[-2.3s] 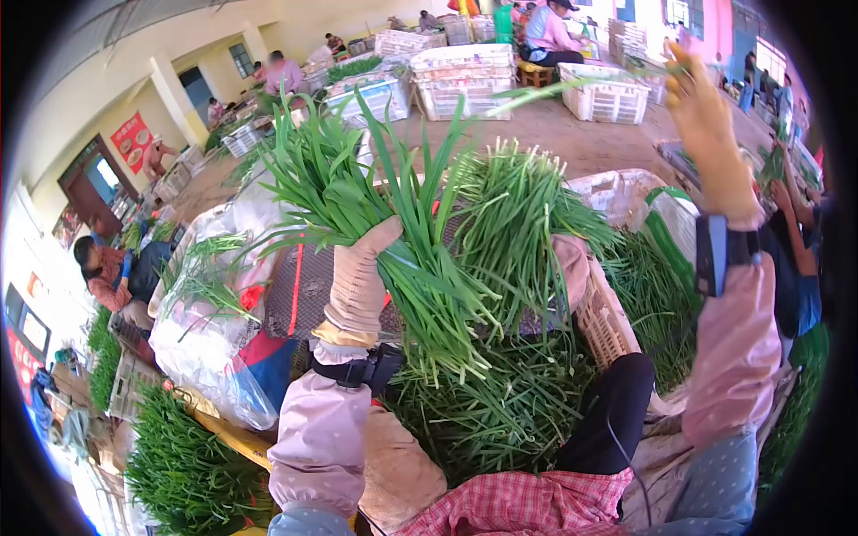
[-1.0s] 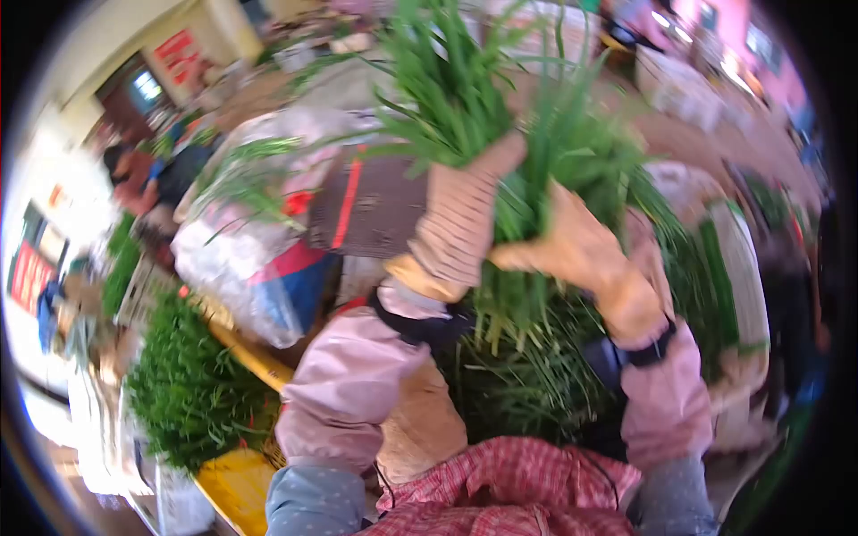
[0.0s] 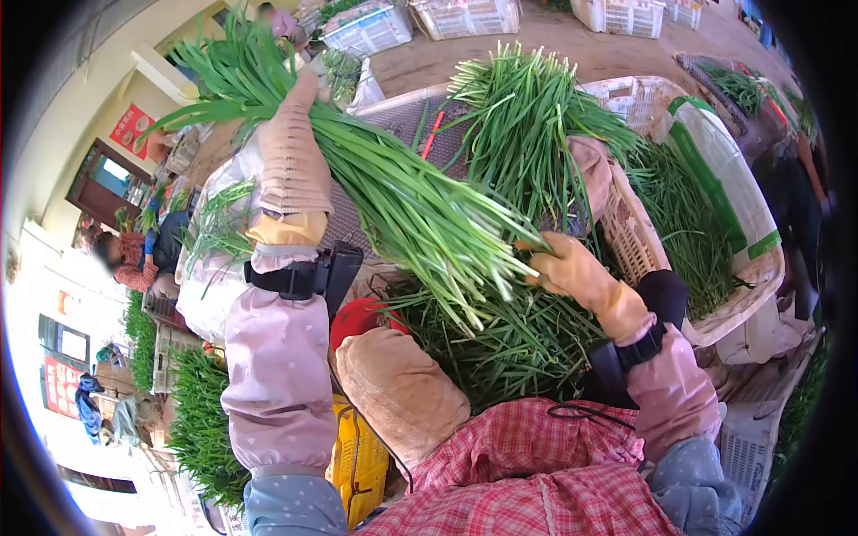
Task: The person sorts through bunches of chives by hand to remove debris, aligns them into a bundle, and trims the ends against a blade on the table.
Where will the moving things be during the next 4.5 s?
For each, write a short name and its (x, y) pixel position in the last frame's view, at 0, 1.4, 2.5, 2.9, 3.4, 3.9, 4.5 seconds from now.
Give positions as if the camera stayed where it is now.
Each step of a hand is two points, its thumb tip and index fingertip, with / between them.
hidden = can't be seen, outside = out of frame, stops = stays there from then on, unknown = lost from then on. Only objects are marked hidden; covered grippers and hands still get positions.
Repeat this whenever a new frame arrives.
bunch of green chives: (369, 167) (381, 160) (366, 178) (382, 184) (390, 188) (363, 184) (352, 210)
left hand: (305, 87)/(311, 98) (339, 127)/(332, 93) (268, 128)/(283, 139) (314, 134)/(305, 117) (264, 112)/(282, 120) (238, 137)/(266, 135) (224, 168)/(243, 168)
right hand: (536, 263)/(524, 257) (484, 248)/(483, 233) (536, 298)/(538, 296) (487, 255)/(472, 221) (490, 299)/(477, 286) (531, 321)/(535, 308) (521, 217)/(532, 202)

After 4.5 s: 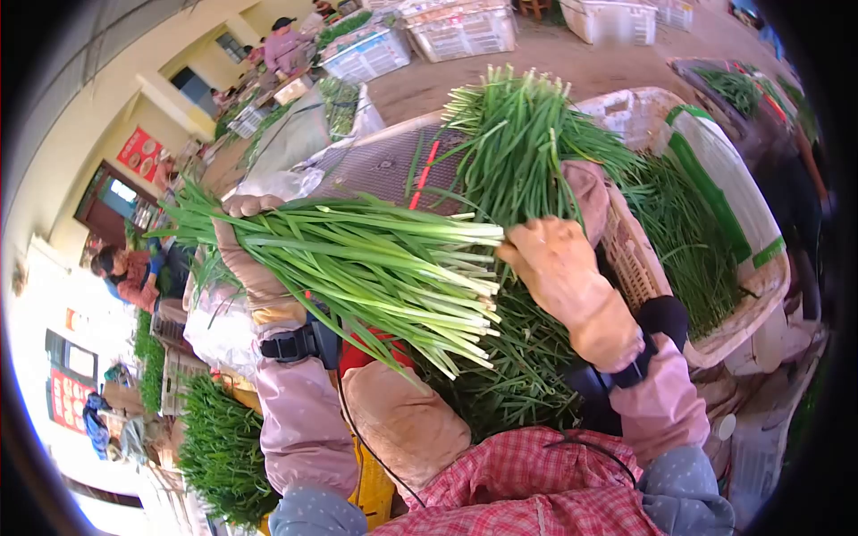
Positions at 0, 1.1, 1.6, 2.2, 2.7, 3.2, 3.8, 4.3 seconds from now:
bunch of green chives: (342, 255) (328, 277) (329, 284) (326, 278) (321, 279) (339, 275) (334, 264) (337, 259)
left hand: (218, 217)/(236, 216) (219, 226)/(231, 228) (199, 239)/(211, 237) (205, 238)/(216, 240) (209, 232)/(221, 234) (225, 219)/(244, 212) (224, 211)/(242, 203) (248, 196)/(270, 194)
right hand: (509, 255)/(521, 238) (427, 313)/(448, 310) (538, 355)/(546, 337) (518, 336)/(494, 316) (519, 353)/(519, 331) (456, 320)/(466, 308) (521, 350)/(516, 342) (461, 310)/(464, 300)

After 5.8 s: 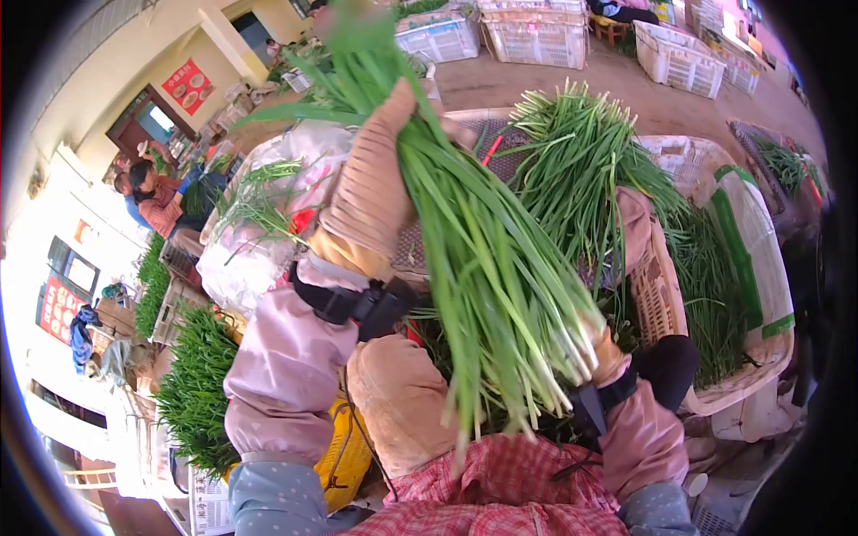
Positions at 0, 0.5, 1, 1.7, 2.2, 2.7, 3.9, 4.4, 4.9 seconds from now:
bunch of green chives: (453, 201) (421, 102) (552, 299) (531, 320) (533, 336) (520, 327) (494, 352) (441, 376) (438, 380)
left hand: (411, 87)/(434, 99) (433, 40)/(433, 37) (580, 357)/(603, 355) (520, 300)/(518, 292) (463, 341)/(490, 353) (506, 305)/(520, 303) (502, 418)/(527, 386) (449, 428)/(473, 398) (435, 431)/(462, 411)
right hand: (577, 319)/(555, 315) (560, 321)/(555, 297) (595, 305)/(549, 304) (535, 363)/(511, 343) (531, 364)/(512, 360) (520, 339)/(495, 358) (510, 364)/(502, 331) (514, 308)/(525, 293) (529, 334)/(542, 309)

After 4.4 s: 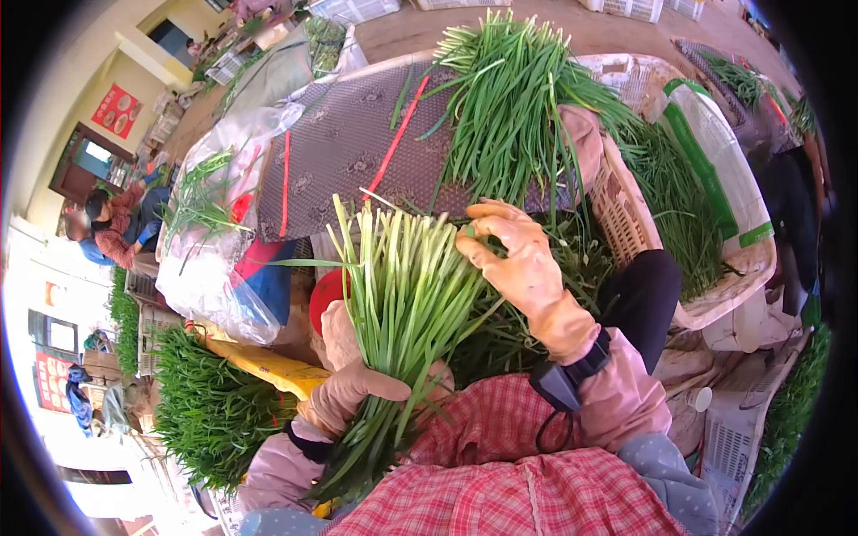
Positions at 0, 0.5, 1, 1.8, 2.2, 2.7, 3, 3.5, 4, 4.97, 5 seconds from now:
bunch of green chives: (395, 335) (400, 339) (415, 334) (448, 350) (452, 353) (455, 350) (457, 349) (448, 347) (424, 344) (415, 344) (415, 342)
left hand: (416, 391)/(438, 351) (409, 395)/(435, 367) (435, 382)/(452, 350) (456, 392)/(484, 355) (459, 392)/(490, 360) (463, 388)/(486, 361) (466, 388)/(490, 361) (458, 387)/(486, 353) (439, 393)/(460, 354) (434, 383)/(455, 348) (434, 384)/(456, 349)
right hand: (465, 245)/(473, 227) (488, 271)/(496, 241) (490, 285)/(492, 266) (465, 293)/(450, 275) (466, 297)/(464, 287) (474, 298)/(478, 287) (477, 283)/(463, 277) (467, 247)/(452, 239) (543, 165)/(538, 157) (462, 321)/(463, 316) (469, 303)/(469, 298)

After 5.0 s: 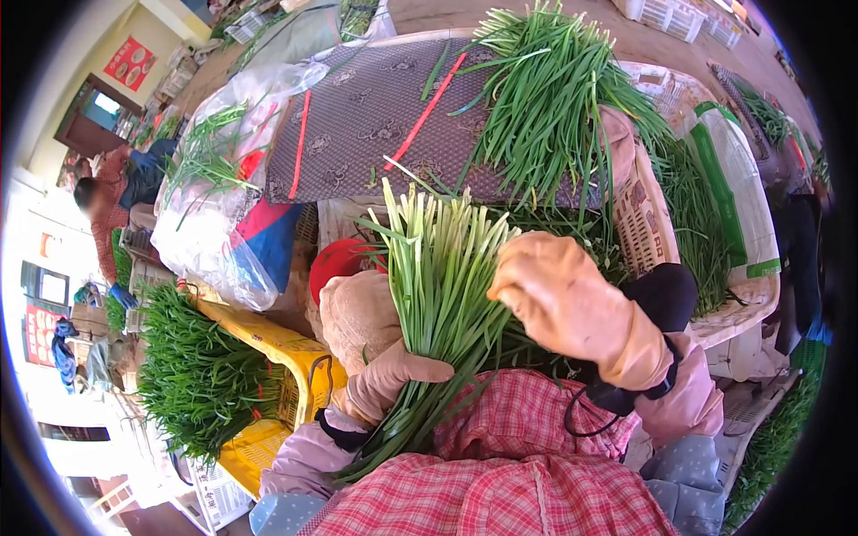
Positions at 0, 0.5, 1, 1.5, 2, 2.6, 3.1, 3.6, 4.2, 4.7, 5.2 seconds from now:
bunch of green chives: (436, 328) (453, 338) (458, 342) (441, 331) (433, 334) (452, 338) (447, 337) (458, 342) (454, 347) (431, 340) (421, 346)
left hand: (453, 376)/(476, 340) (465, 391)/(488, 346) (473, 390)/(499, 346) (458, 377)/(482, 340) (451, 374)/(476, 341) (466, 383)/(491, 345) (464, 384)/(486, 344) (470, 398)/(492, 347) (467, 398)/(483, 348) (440, 393)/(454, 333) (427, 396)/(445, 341)
right hand: (505, 294)/(506, 289) (505, 240)/(493, 236) (519, 248)/(514, 242) (533, 370)/(529, 364) (511, 288)/(509, 279) (466, 246)/(473, 232) (520, 202)/(525, 186) (491, 240)/(491, 225) (489, 253)/(486, 245) (556, 222)/(553, 233) (558, 209)/(548, 202)

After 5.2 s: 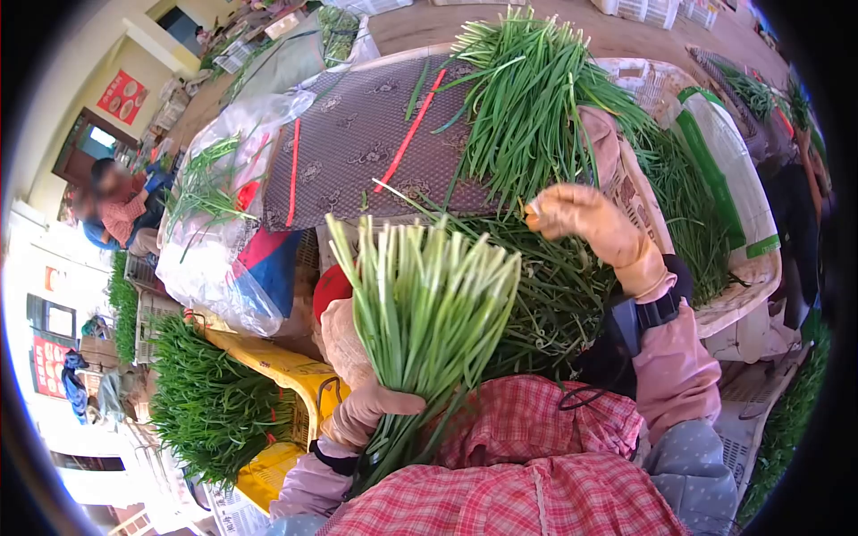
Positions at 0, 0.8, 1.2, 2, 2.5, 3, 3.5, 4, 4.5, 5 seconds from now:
bunch of green chives: (418, 359) (453, 345) (468, 342) (482, 359) (486, 359) (479, 362) (483, 361) (583, 296) (587, 315) (584, 329)
left hand: (426, 407)/(442, 353) (469, 400)/(485, 350) (454, 381)/(458, 311) (506, 336)/(474, 276) (455, 329)/(457, 323) (451, 364)/(442, 352) (409, 355)/(419, 329) (449, 240)/(460, 214) (410, 174)/(384, 156) (417, 173)/(403, 151)
right hand: (542, 215)/(532, 209) (507, 230)/(470, 207) (526, 237)/(469, 207) (496, 248)/(483, 219) (524, 251)/(515, 235) (523, 255)/(520, 240) (530, 250)/(530, 235) (784, 169)/(772, 116) (767, 233)/(758, 184) (744, 243)/(739, 200)

